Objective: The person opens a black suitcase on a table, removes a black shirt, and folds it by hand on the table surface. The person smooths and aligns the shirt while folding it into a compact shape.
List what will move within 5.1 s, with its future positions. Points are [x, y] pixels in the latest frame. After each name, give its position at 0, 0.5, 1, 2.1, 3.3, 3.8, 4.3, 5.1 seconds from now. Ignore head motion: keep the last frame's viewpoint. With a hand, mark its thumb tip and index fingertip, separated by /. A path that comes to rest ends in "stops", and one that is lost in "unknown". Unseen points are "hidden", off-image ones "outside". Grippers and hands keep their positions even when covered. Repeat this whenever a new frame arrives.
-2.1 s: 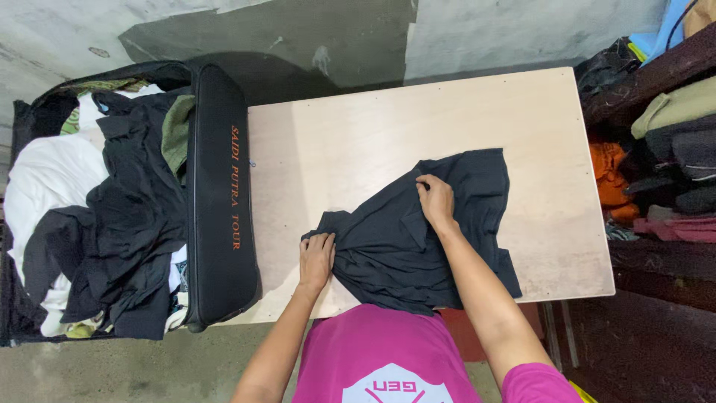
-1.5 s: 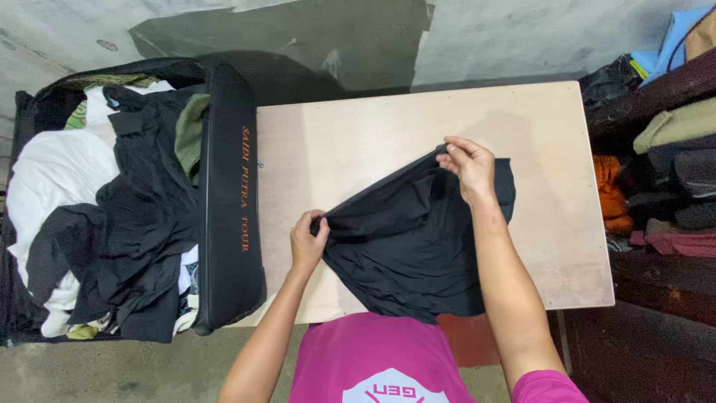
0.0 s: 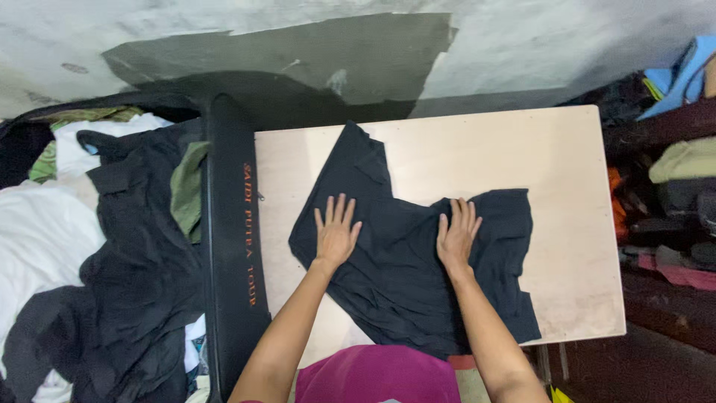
black T-shirt: [408, 255] [410, 246] [409, 226] [421, 232] [416, 223] [416, 216] [416, 210] [409, 211]
left hand: [359, 224]/[351, 200] [358, 224]/[346, 201] [360, 198]/[346, 172] [385, 235]/[374, 207] [402, 244]/[387, 212] [389, 224]/[382, 201] [333, 239]/[339, 221] [347, 220]/[346, 215]
right hand: [443, 216]/[454, 201] [452, 225]/[476, 209] [448, 184]/[471, 162] [478, 232]/[500, 214] [459, 246]/[475, 226] [461, 221]/[475, 202] [396, 286]/[399, 269] [460, 251]/[456, 241]

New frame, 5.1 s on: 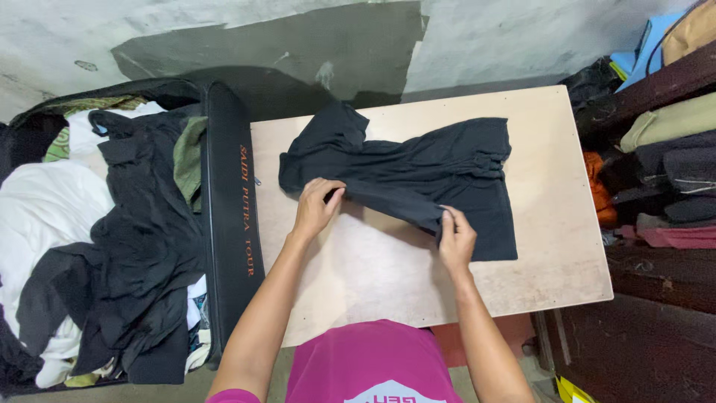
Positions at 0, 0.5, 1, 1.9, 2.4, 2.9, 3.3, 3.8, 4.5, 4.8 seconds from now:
black T-shirt: [397, 179] [398, 192] [397, 204] [396, 199] [399, 195] [396, 202] [392, 204] [397, 199] [397, 192] [399, 192]
left hand: [341, 190]/[340, 186] [323, 222]/[324, 218] [328, 267]/[328, 261] [336, 231]/[337, 214] [344, 227]/[346, 217] [308, 252]/[309, 249] [308, 267]/[306, 266] [371, 255]/[343, 237] [339, 223]/[328, 210] [369, 235]/[355, 212]
right hand: [447, 212]/[443, 205] [419, 249]/[409, 246] [386, 269]/[389, 257] [416, 244]/[418, 241] [412, 248]/[414, 245] [389, 272]/[393, 273] [378, 270]/[382, 266] [441, 234]/[462, 218] [454, 217]/[467, 203] [451, 217]/[473, 198]

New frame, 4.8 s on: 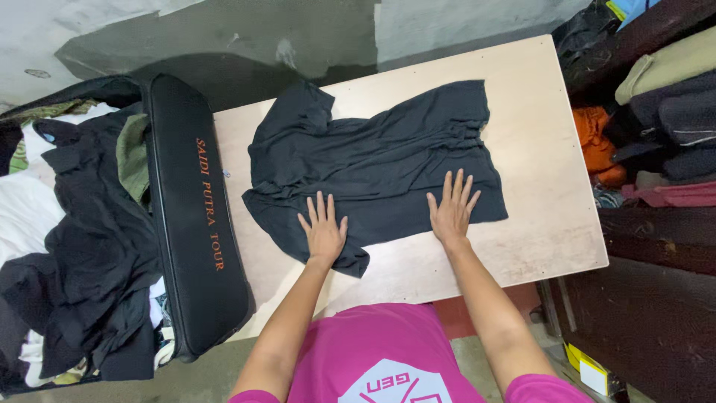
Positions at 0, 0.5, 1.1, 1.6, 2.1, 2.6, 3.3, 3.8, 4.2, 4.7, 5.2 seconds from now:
black T-shirt: [373, 172] [370, 188] [375, 191] [378, 174] [379, 172] [380, 168] [376, 178] [375, 189] [375, 191] [380, 190] [375, 199]
left hand: [345, 219]/[329, 196] [333, 249]/[322, 224] [363, 198]/[354, 175] [352, 166]/[343, 143] [371, 220]/[368, 193] [346, 200]/[335, 178] [345, 219]/[330, 194] [340, 224]/[328, 201] [347, 191]/[335, 167] [369, 182]/[369, 160] [363, 221]/[359, 200]
right hand: [429, 194]/[452, 172] [423, 233]/[445, 213] [414, 203]/[431, 178] [443, 162]/[466, 144] [413, 207]/[420, 180] [438, 188]/[454, 167] [417, 210]/[438, 185] [425, 219]/[440, 199] [464, 179]/[487, 161] [431, 180]/[449, 156] [426, 213]/[444, 196]

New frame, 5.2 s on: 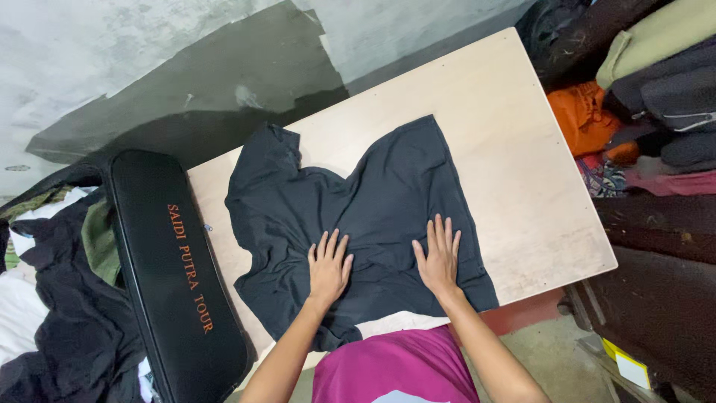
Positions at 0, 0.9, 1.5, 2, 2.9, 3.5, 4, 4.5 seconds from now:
black T-shirt: [360, 233] [351, 223] [348, 212] [357, 211] [373, 215] [373, 222] [378, 220] [386, 207]
left hand: [351, 257]/[345, 236] [296, 159]/[274, 143] [329, 193]/[316, 170] [329, 190]/[316, 168] [425, 165]/[426, 139] [410, 159]/[403, 142] [424, 129]/[424, 127] [433, 125]/[441, 103]
right hand: [415, 241]/[432, 220] [392, 141]/[412, 110] [362, 184]/[369, 157] [439, 172]/[456, 150] [457, 214]/[462, 196] [465, 212]/[469, 201] [477, 207]/[479, 203] [477, 206]/[481, 196]

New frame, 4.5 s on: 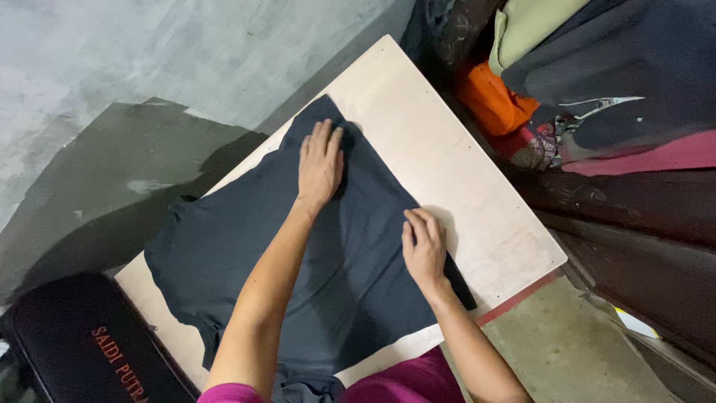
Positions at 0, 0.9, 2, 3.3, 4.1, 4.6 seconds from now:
black T-shirt: [311, 257] [313, 279] [311, 281] [309, 275] [304, 268] [300, 270]
left hand: [338, 152]/[336, 127] [319, 169]/[310, 159] [292, 146]/[284, 142] [347, 206]/[350, 181] [301, 201]/[284, 180] [269, 244]/[245, 231]
right hand: [406, 224]/[407, 212] [402, 256]/[405, 236] [423, 248]/[427, 244] [372, 274]/[381, 243] [360, 219]/[360, 194] [328, 208]/[334, 174]

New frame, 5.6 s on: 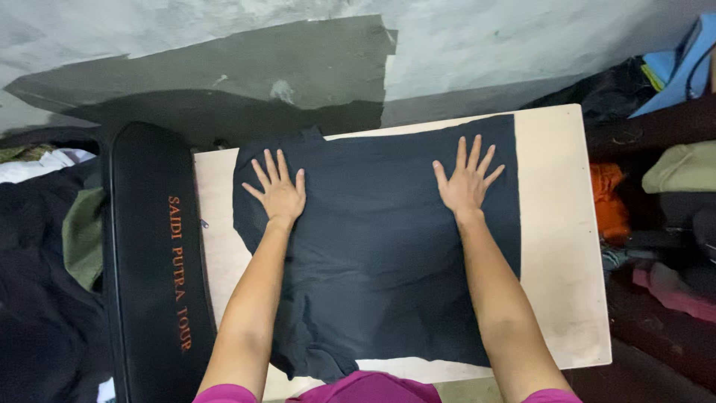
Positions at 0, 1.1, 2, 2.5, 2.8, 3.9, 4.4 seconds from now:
black T-shirt: [376, 246] [377, 232] [385, 232] [378, 247] [381, 254] [366, 236] [374, 242]
left hand: [301, 172]/[277, 152] [305, 207]/[286, 182] [350, 245]/[338, 218] [322, 306]/[305, 280] [278, 281]/[257, 261] [327, 261]/[316, 233] [333, 306]/[326, 278]
right hand: [434, 164]/[464, 138] [463, 203]/[484, 182] [443, 267]/[467, 247] [400, 305]/[422, 281] [410, 300]/[428, 273] [372, 257]/[397, 229] [395, 303]/[419, 279]

